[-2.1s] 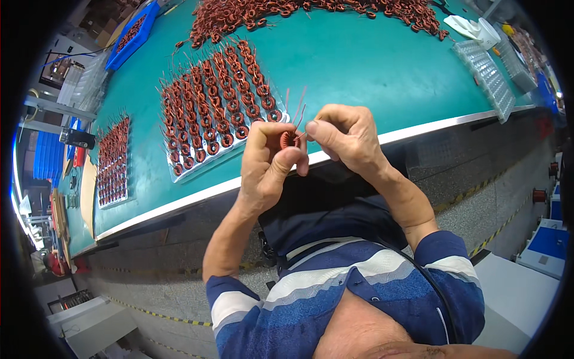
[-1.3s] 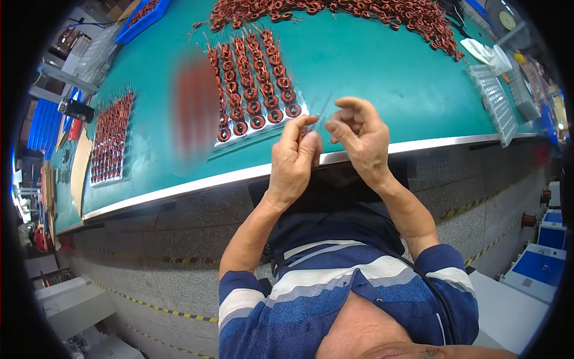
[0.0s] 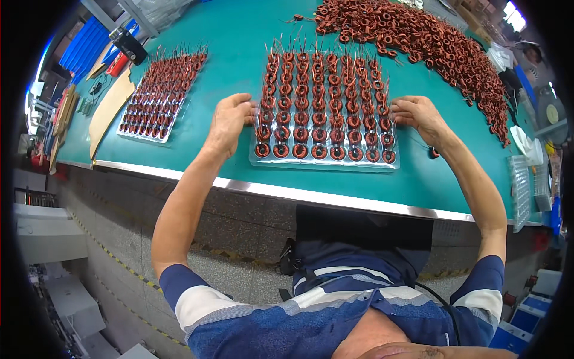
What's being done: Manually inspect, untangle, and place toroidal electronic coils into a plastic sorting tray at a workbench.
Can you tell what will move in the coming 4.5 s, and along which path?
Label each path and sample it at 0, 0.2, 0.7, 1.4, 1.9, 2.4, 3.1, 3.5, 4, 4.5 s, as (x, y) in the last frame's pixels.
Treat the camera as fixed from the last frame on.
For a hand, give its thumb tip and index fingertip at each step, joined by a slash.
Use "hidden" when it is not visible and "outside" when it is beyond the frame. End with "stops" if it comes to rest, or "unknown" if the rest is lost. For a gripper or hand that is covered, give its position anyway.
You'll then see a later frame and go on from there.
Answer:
plastic tray filled with coils: (325, 108) (324, 109) (291, 117) (153, 94) (190, 78) (168, 81) stops
clear plastic sorting tray: (519, 192) (519, 192) (519, 192) (519, 192) (519, 192) (519, 192) (527, 191) (522, 193) (522, 186) (510, 170)
stack of clear plastic trays: (520, 190) (520, 190) (520, 190) (520, 190) (520, 190) (520, 190) (531, 193) (534, 204) (547, 202) (556, 200)
left hand: (249, 101)/(251, 96) (252, 99)/(259, 103) (226, 107)/(228, 110) (120, 89)/(125, 87) (155, 78)/(156, 83) (129, 58)/(129, 56) (429, 76)/(427, 75) (525, 194)/(520, 195) (526, 199)/(521, 201) (524, 178)/(521, 182)
right hand: (399, 98)/(392, 102) (392, 96)/(389, 104) (363, 78)/(357, 87) (187, 63)/(192, 69) (209, 66)/(220, 76) (334, 67)/(328, 70) (525, 198)/(528, 195) (525, 207)/(531, 204) (537, 218)/(542, 215) (545, 218)/(550, 218)

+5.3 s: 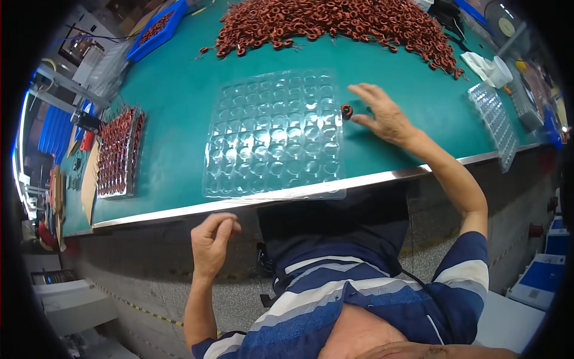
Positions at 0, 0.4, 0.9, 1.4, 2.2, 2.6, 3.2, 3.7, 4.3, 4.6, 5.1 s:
copper toroidal coil: (346, 111) (365, 94) (384, 85) (320, 127) (292, 133) (233, 65) (238, 87) stops
clear plastic sorting tray: (276, 135) (266, 135) (298, 129) (299, 124) stops
copper toroidal coil: hidden hidden hidden hidden hidden hidden (291, 35) (277, 69) (286, 130) (298, 143) (294, 128)
left hand: (232, 223)/(234, 217) (257, 200)/(258, 176) (300, 191)/(302, 169) (322, 133)/(311, 100) (302, 135)/(290, 111) (294, 167)/(284, 143) (295, 173)/(287, 147) (258, 128)/(257, 114) (288, 129)/(290, 117) (307, 151)/(302, 128) (300, 133)/(297, 115)
right hand: (356, 116)/(352, 89) (365, 100)/(369, 94) (370, 88)/(378, 90) (317, 113)/(318, 111) (306, 119)/(306, 116) (241, 51)/(242, 52) (287, 43)/(293, 36) (285, 77)/(272, 59) (296, 110)/(291, 109) (305, 116)/(303, 118) (315, 113)/(317, 113)

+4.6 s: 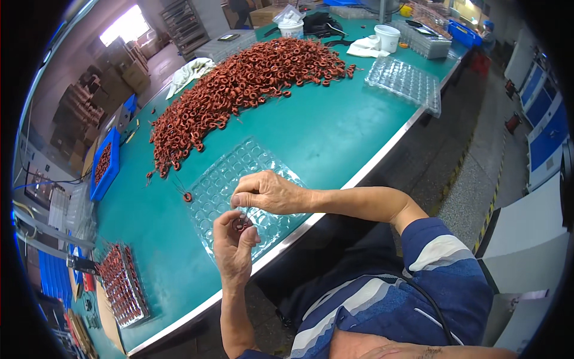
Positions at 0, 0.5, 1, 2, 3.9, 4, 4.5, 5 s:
copper toroidal coil: (242, 223) (235, 215) (231, 204) (220, 214) (243, 236) (236, 241) (231, 242) (243, 233)
left hand: (251, 226)/(239, 211) (237, 217)/(230, 205) (233, 204)/(226, 191) (226, 211)/(225, 204) (225, 232)/(242, 231) (218, 233)/(239, 235) (236, 235)/(239, 232) (253, 235)/(245, 225)
right hand: (236, 202)/(237, 203) (239, 197)/(243, 194) (243, 225)/(246, 222) (235, 191)/(235, 194) (244, 224)/(247, 213) (246, 226)/(248, 210) (250, 226)/(249, 231) (249, 218)/(256, 228)

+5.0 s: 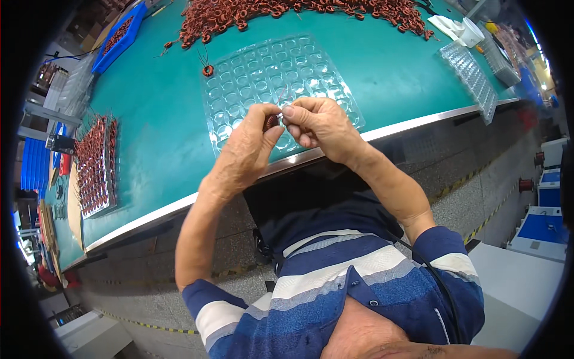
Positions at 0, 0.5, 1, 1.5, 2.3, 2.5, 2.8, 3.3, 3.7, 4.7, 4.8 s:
copper toroidal coil: (272, 121) (271, 122) (261, 134) (249, 78) (222, 63) stops
left hand: (280, 128)/(276, 114) (280, 130)/(271, 116) (267, 129)/(274, 123) (262, 140)/(245, 125) (246, 153)/(244, 142) (241, 151)/(235, 139) (217, 149)/(201, 150) (217, 175)/(211, 153) (201, 192)/(191, 171) (214, 168)/(201, 161) (224, 155)/(212, 146)
right hand: (287, 106)/(287, 123) (286, 109)/(291, 118) (271, 119)/(268, 118) (255, 58)/(256, 63) (223, 34)/(230, 32) (340, 15)/(338, 12) (470, 43)/(466, 41) (483, 54)/(482, 53) (481, 53)/(483, 54) (473, 49)/(465, 48) (463, 55)/(454, 55)

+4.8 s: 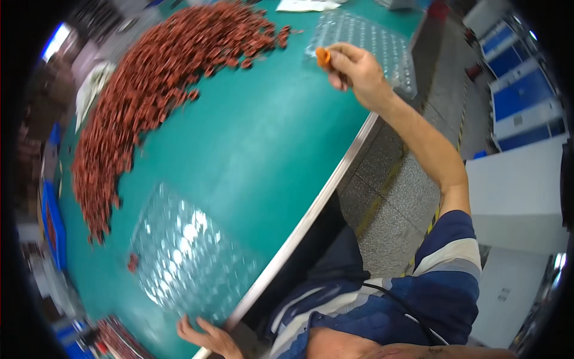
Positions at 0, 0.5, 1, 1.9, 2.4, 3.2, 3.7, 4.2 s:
orange rubber finger cot: (323, 57) (236, 300) (233, 307) (227, 320) (232, 314) (243, 311) (256, 322) (232, 308)
left hand: (195, 320)/(184, 317) (236, 288)/(226, 270) (225, 293)/(234, 283) (231, 308)/(221, 305) (232, 303)/(240, 299) (238, 305)/(235, 295) (249, 309)/(246, 308) (240, 311)/(236, 310)
right hand: (330, 51)/(319, 58) (236, 276)/(225, 266) (240, 295)/(226, 289) (240, 297)/(227, 283) (250, 298)/(236, 303) (250, 304)/(245, 301) (267, 325)/(264, 321) (249, 299)/(233, 304)

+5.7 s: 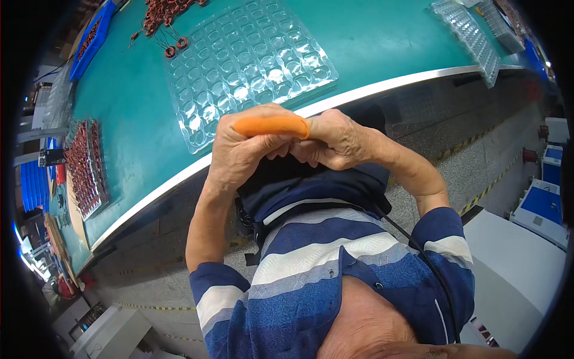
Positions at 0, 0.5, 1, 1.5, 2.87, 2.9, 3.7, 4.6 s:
orange rubber finger cot: (272, 126) (280, 139) (269, 97) (289, 69) (274, 38) (274, 40) (291, 45) (322, 2)
left hand: (290, 129)/(295, 122) (306, 150)/(310, 145) (294, 98)/(296, 82) (298, 91)/(297, 84) (303, 22)/(287, 15) (303, 26)/(286, 18) (302, 62)/(301, 62) (250, 89)/(237, 65)
right hand: (305, 153)/(280, 151) (310, 188)/(269, 151) (295, 128)/(279, 101) (311, 96)/(299, 76) (303, 78)/(292, 63) (300, 78)/(289, 62) (313, 62)/(314, 56) outside/(316, 7)

